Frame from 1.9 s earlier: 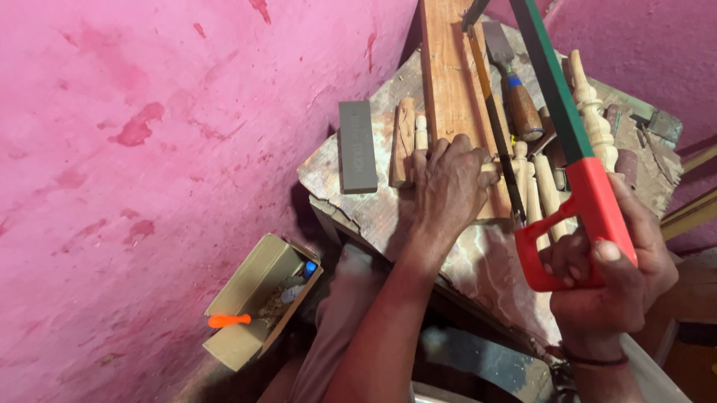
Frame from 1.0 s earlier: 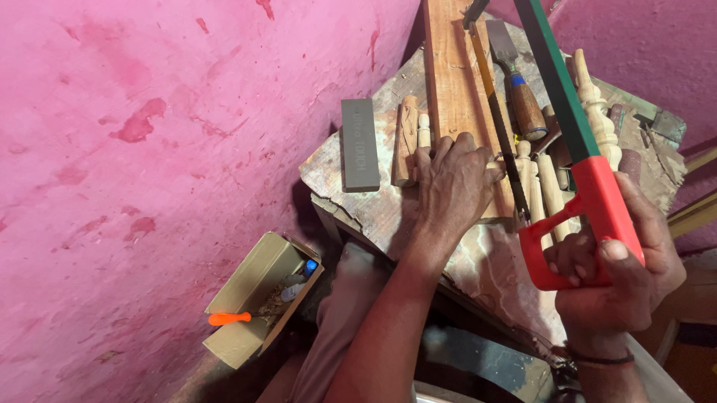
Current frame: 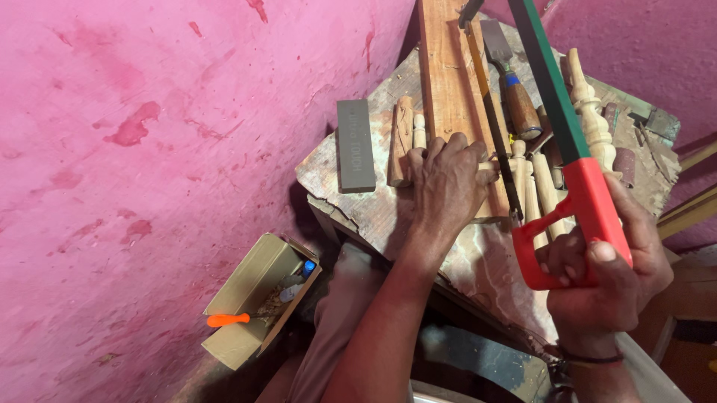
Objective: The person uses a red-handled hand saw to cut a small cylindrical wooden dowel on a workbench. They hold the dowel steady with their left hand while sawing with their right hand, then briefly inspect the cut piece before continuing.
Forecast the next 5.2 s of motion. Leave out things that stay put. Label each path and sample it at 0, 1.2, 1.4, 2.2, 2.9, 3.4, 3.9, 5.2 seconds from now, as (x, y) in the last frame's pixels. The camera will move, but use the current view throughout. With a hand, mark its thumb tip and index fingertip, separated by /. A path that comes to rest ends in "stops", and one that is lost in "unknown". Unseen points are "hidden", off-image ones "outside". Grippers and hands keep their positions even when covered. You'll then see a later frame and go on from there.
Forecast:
red-handled green hacksaw: (562, 118) (561, 99) (562, 110) (560, 103) (563, 99) (566, 97) (567, 100) (566, 112)
left hand: (490, 179)/(483, 157) (495, 174)/(485, 153) (492, 175)/(484, 156) (486, 179)/(482, 155) (495, 174)/(485, 157) (497, 170)/(491, 150) stops
right hand: (602, 242)/(604, 175) (603, 224)/(604, 159) (610, 234)/(604, 173) (604, 227)/(603, 164) (608, 218)/(608, 156) (606, 215)/(613, 149) (605, 217)/(608, 158) (610, 236)/(614, 172)

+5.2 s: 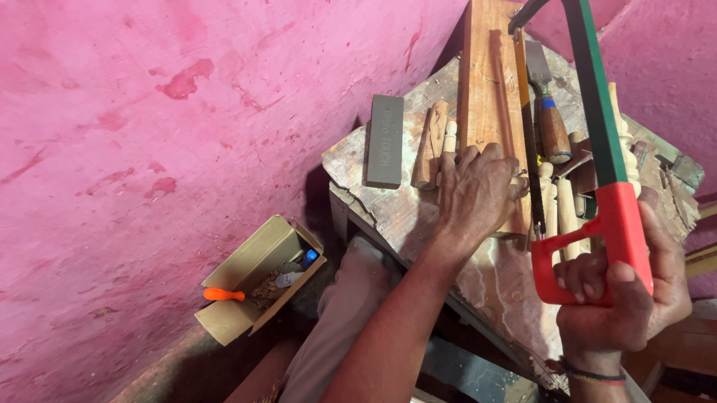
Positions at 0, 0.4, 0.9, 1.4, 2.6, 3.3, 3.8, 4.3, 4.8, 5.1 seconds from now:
red-handled green hacksaw: (604, 141) (604, 135) (604, 136) (604, 139) (603, 125) (604, 134) (603, 132) (605, 139) (606, 140) (606, 129)
right hand: (630, 269)/(640, 208) (630, 258)/(636, 205) (630, 262)/(635, 209) (627, 264)/(635, 210) (621, 248)/(630, 197) (626, 258)/(635, 205) (627, 255)/(633, 204) (631, 262)/(637, 209) (631, 260)/(642, 206) (619, 262)/(637, 212)

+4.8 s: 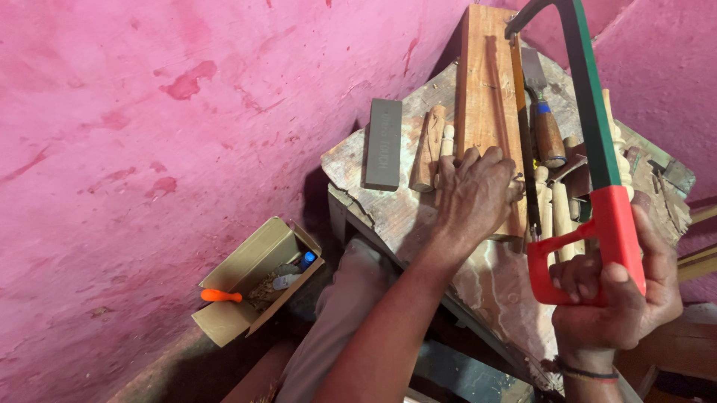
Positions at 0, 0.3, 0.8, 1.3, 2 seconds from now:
red-handled green hacksaw: (599, 144) (600, 134) (638, 137) (530, 163) (508, 183)
cylindrical wooden dowel: (516, 185) (519, 182) (517, 168) (462, 193) (447, 259)
left hand: (514, 192)/(508, 175) (513, 195)/(510, 176) (526, 175)/(521, 154) (469, 179)/(464, 168) (455, 205)/(483, 215)
right hand: (624, 262)/(634, 210) (612, 264)/(630, 216) (634, 268)/(661, 222) (537, 246)/(560, 215) (499, 259)/(517, 219)

